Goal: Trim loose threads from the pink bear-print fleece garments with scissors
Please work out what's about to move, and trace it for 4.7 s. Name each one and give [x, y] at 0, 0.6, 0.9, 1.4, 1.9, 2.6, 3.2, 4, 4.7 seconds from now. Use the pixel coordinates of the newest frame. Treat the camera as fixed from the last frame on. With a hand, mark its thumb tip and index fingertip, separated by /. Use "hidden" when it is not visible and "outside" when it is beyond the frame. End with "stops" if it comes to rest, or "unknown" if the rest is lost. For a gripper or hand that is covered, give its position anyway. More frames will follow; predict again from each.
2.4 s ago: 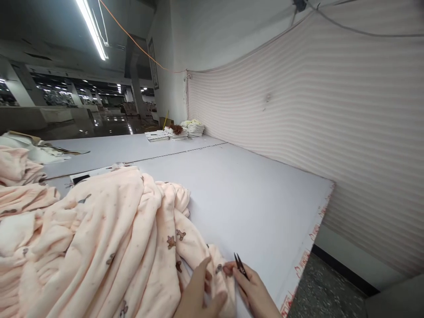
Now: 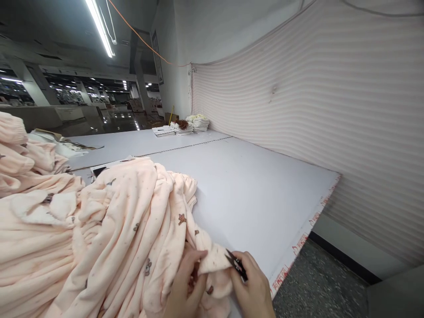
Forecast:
black thread snips: [237, 264] [224, 266] [225, 265] [216, 260] [228, 264] [228, 267] [229, 266] [226, 306] [232, 259]
tied bundle of pink bear-print fleece garments: [116, 243] [111, 246] [111, 246] [110, 246] [111, 248] [107, 253] [107, 255] [103, 267] [93, 280]
left hand: [208, 268]/[206, 254] [203, 259]/[211, 254] [203, 260]/[211, 258] [210, 264]/[212, 269] [205, 260]/[208, 253] [202, 258]/[213, 254] [204, 258]/[215, 257] [195, 255]/[200, 254] [195, 265]/[206, 261]
right hand: [233, 266]/[228, 260] [226, 268]/[218, 258] [222, 264]/[215, 259] [213, 257]/[212, 254] [223, 263]/[228, 265] [228, 270]/[219, 259] [228, 266]/[220, 257] [232, 307]/[220, 285] [223, 259]/[225, 271]

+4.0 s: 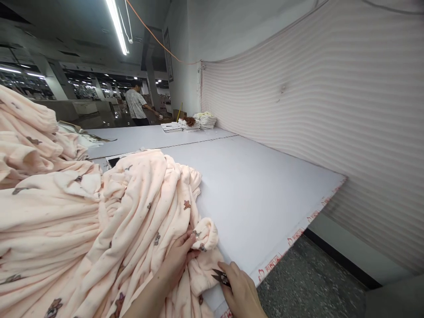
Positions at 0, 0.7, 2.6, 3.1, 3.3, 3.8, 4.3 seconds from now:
black thread snips: [222, 278] [229, 237] [166, 204] [193, 191] [202, 187] [221, 178] [217, 181]
tied bundle of pink bear-print fleece garments: [123, 234] [117, 239] [109, 250] [139, 196] [159, 190] [192, 191] [195, 194]
right hand: [227, 280]/[218, 261] [222, 236]/[223, 247] [158, 202]/[157, 203] [176, 193]/[175, 188] unknown

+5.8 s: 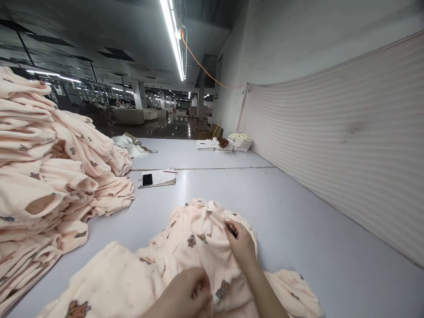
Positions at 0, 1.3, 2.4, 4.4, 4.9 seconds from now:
black thread snips: [231, 229] [251, 248] [260, 271] [229, 253] [222, 294]
tied bundle of pink bear-print fleece garments: [185, 274] [207, 259] [208, 268] [184, 289] [182, 294]
left hand: [201, 286]/[206, 285] [232, 241]/[235, 243] [236, 253]/[233, 267] unknown
right hand: [228, 229]/[228, 222] [243, 245]/[245, 248] [247, 269]/[246, 268] [231, 257]/[226, 246] [224, 298]/[220, 290]

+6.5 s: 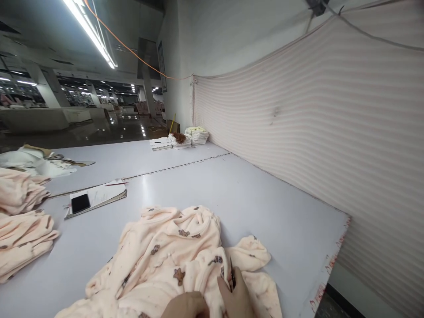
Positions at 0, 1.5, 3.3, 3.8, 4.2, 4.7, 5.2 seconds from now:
black thread snips: [233, 277] [219, 296] [219, 307] [205, 273] [193, 282] [194, 286] [187, 277]
tied bundle of pink bear-print fleece garments: [176, 274] [162, 310] outside outside [153, 309] [161, 295] [163, 281]
left hand: [204, 317]/outside [201, 313]/[205, 311] [201, 312]/[207, 310] unknown
right hand: [221, 275]/[226, 279] [209, 293]/[211, 305] [211, 307]/[206, 307] [201, 277]/[200, 276] [191, 283]/[187, 278] [193, 288]/[189, 281] [183, 279]/[185, 275]

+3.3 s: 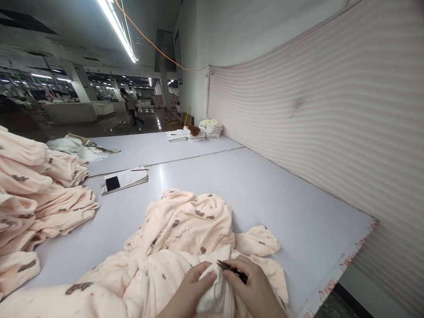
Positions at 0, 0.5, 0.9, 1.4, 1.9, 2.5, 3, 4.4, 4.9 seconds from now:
black thread snips: [232, 270] [218, 246] [207, 253] [208, 257] [202, 249] [232, 210] [240, 238] [215, 222] [210, 220]
tied bundle of pink bear-print fleece garments: [179, 269] [172, 272] [175, 268] [181, 259] [183, 248] [189, 234] [188, 232] [175, 266] [176, 254]
right hand: [225, 270]/[220, 269] [215, 248]/[214, 248] [206, 254]/[202, 250] [207, 258]/[203, 253] [198, 250]/[200, 247] [226, 208]/[227, 210] [232, 237]/[235, 243] [210, 223]/[211, 227] unknown

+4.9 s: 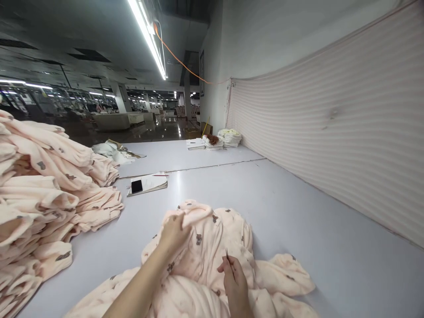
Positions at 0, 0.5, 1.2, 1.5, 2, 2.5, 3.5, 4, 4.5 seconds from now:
black thread snips: [230, 244] [225, 241] [233, 252] [235, 268] [228, 278] [232, 281] [235, 280] [246, 264] hidden
tied bundle of pink bear-print fleece garments: [192, 278] [196, 256] [192, 272] [191, 276] [191, 280] [192, 284] [191, 284] [187, 291] [190, 293]
left hand: [190, 228]/[191, 218] [208, 262]/[213, 254] [211, 259]/[217, 258] [210, 263]/[215, 271] [209, 280]/[217, 270] [212, 282]/[220, 271] [214, 283]/[222, 271] outside [192, 269]/[193, 264]

